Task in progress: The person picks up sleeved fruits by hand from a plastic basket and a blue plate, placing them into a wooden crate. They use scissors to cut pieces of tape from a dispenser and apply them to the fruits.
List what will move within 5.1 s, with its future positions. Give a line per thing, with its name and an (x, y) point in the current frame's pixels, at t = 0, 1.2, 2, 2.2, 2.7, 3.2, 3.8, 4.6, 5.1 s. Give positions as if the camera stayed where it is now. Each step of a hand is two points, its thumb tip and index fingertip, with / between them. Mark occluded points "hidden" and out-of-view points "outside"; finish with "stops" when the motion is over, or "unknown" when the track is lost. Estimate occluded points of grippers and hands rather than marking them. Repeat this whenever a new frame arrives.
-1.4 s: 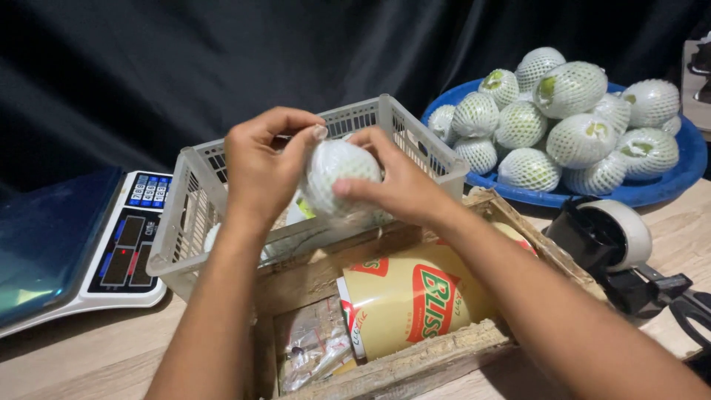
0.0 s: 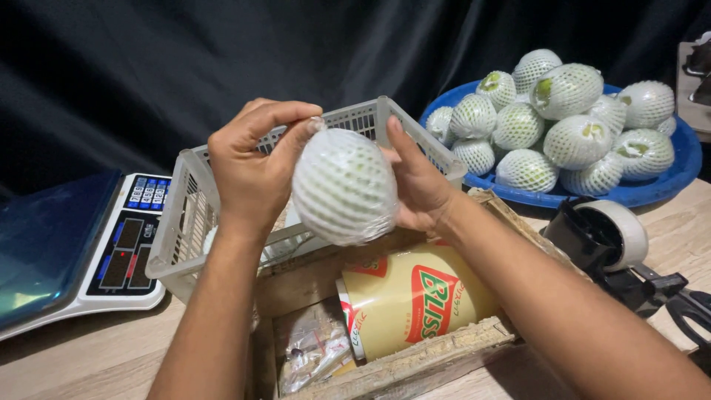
green fruit in white foam net and plastic wrap: (344, 186) (355, 165) (345, 157) (341, 155) (474, 125) (537, 164) (526, 166) (538, 168) (531, 128)
left hand: (317, 119)/(315, 111) (327, 172)/(334, 154) (330, 149)/(347, 167) (332, 143)/(340, 156) (476, 134)/(486, 139) (579, 169)/(500, 171) (575, 176)/(488, 176) (582, 172)/(495, 170) (576, 157)/(492, 102)
right hand: (387, 120)/(314, 147) (337, 198)/(362, 136) (323, 195)/(356, 133) (318, 206)/(342, 103) (641, 204)/(619, 211) (563, 241)/(569, 255) (584, 251)/(587, 267) (597, 302)/(595, 311) (605, 289)/(572, 246)

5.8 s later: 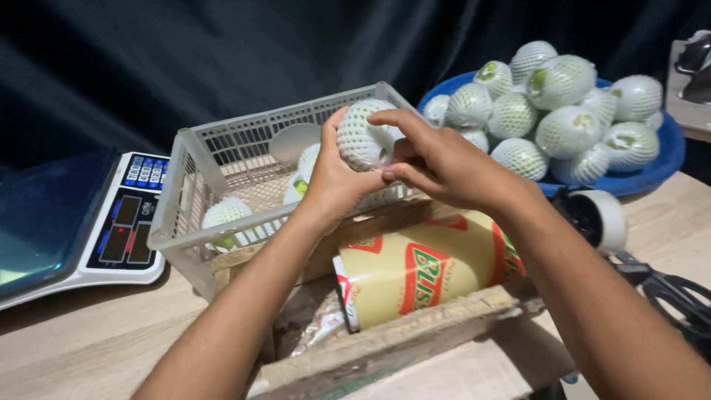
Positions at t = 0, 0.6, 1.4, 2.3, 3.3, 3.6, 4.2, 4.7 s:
green fruit in white foam net and plastic wrap: (371, 136) (375, 130) (380, 134) (382, 139) (407, 143) (409, 145) (403, 139) (403, 134)
left hand: (397, 171)/(351, 109) (398, 165)/(354, 108) (385, 145)/(358, 109) (392, 148)/(356, 105) (390, 136)/(390, 102) (391, 111)/(396, 105) (381, 141)/(348, 163) (336, 106)/(341, 131)
right hand: (387, 172)/(373, 124) (397, 159)/(387, 121) (392, 166)/(412, 120) (402, 172)/(414, 120) (396, 181)/(409, 102) (397, 186)/(409, 109) (391, 180)/(406, 104) (389, 172)/(415, 95)

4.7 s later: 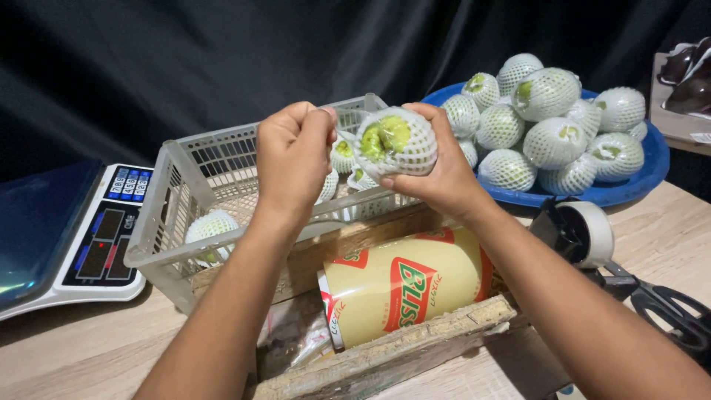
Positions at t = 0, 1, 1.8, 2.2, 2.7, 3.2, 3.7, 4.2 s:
green fruit in white foam net and plastic wrap: (397, 146) (404, 142) (396, 145) (400, 149) (403, 150) (394, 153) (391, 157) (385, 156)
left hand: (329, 117)/(334, 142) (370, 143)/(365, 148) (342, 112)/(351, 109) (353, 153)/(374, 158) (368, 154)/(366, 154) (340, 132)/(351, 126) (366, 166)/(366, 169) (345, 142)/(337, 151)
right hand: (383, 184)/(409, 106) (391, 178)/(421, 105) (383, 182)/(409, 106) (398, 184)/(417, 110) (392, 186)/(412, 112) (381, 191)/(404, 117) (380, 195)/(396, 116) (374, 193)/(391, 118)

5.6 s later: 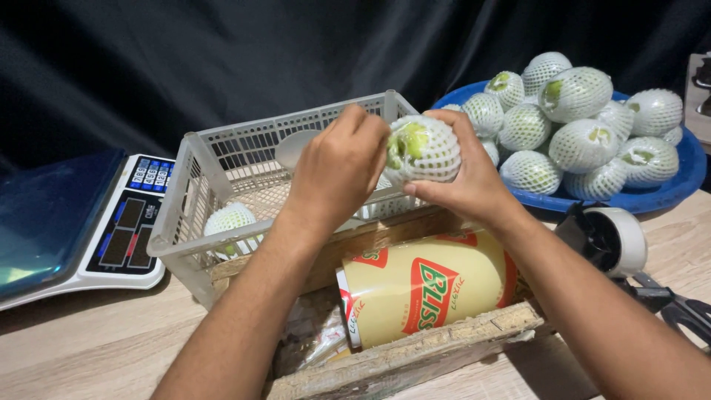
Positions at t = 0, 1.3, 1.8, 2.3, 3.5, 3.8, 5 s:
green fruit in white foam net and plastic wrap: (421, 152) (424, 150) (415, 155) (409, 161) (402, 151) (402, 161) (415, 161)
left hand: (379, 136)/(381, 140) (387, 135)/(403, 132) (382, 126)/(387, 128) (364, 118)/(364, 118) (355, 113)/(360, 109) (368, 117)/(371, 114) (396, 117)/(402, 109)
right hand: (408, 192)/(429, 114) (407, 187)/(432, 111) (419, 160)/(416, 117) (413, 177)/(420, 123) (468, 116)/(434, 122) (416, 167)/(415, 125) (447, 141)/(393, 182)

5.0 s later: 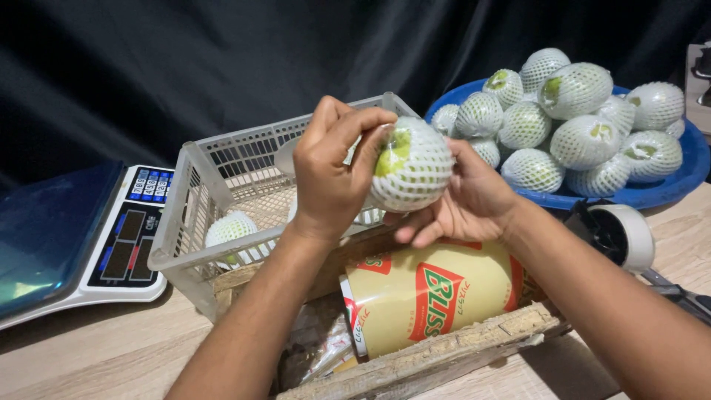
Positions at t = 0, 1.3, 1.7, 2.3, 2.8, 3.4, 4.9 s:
green fruit in white foam net and plastic wrap: (408, 164) (412, 168) (404, 163) (411, 149) (411, 152) (401, 169) (536, 153)
left hand: (386, 121)/(392, 113) (378, 123)/(384, 118) (373, 122)/(377, 116) (374, 131)/(365, 122) (372, 137)/(376, 134) (373, 157)/(394, 165) (566, 155)/(498, 156)
right hand: (440, 143)/(387, 186) (435, 130)/(410, 133) (457, 125)/(383, 161) (412, 179)/(445, 111) (409, 185)/(446, 113) (423, 199)/(433, 114) (567, 244)/(565, 247)

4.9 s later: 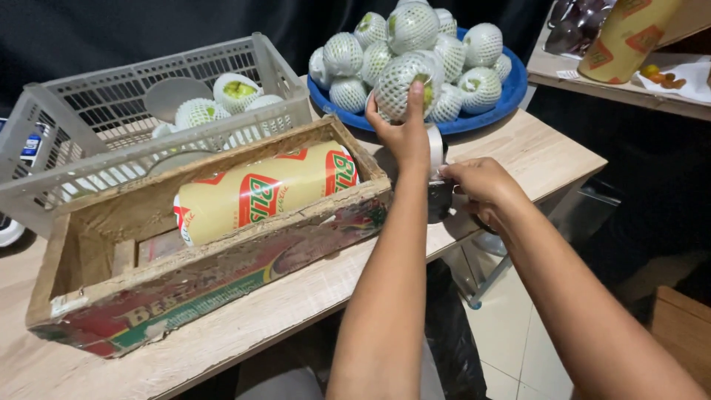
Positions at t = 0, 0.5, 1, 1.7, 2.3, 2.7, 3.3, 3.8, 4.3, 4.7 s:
green fruit in white foam net and plastic wrap: (405, 86) (414, 87) (415, 92) (416, 95) (409, 62) (293, 91) (236, 96) (238, 95) stops
left hand: (423, 84)/(379, 91) (436, 88)/(380, 83) (434, 93)/(381, 89) (436, 92)/(386, 99) (411, 59)/(378, 36) (292, 95)/(269, 67) (237, 92)/(216, 80) (237, 98)/(217, 77) (226, 80)/(214, 78) (227, 81)/(217, 79)
right hand: (441, 169)/(444, 175) (442, 154)/(445, 162) (446, 209)/(441, 218) (445, 220)/(442, 232) (450, 209)/(443, 224) (329, 106)/(340, 135) (250, 77)/(271, 110) (247, 89)/(280, 116) (257, 81)/(276, 118) (266, 104)/(275, 127)

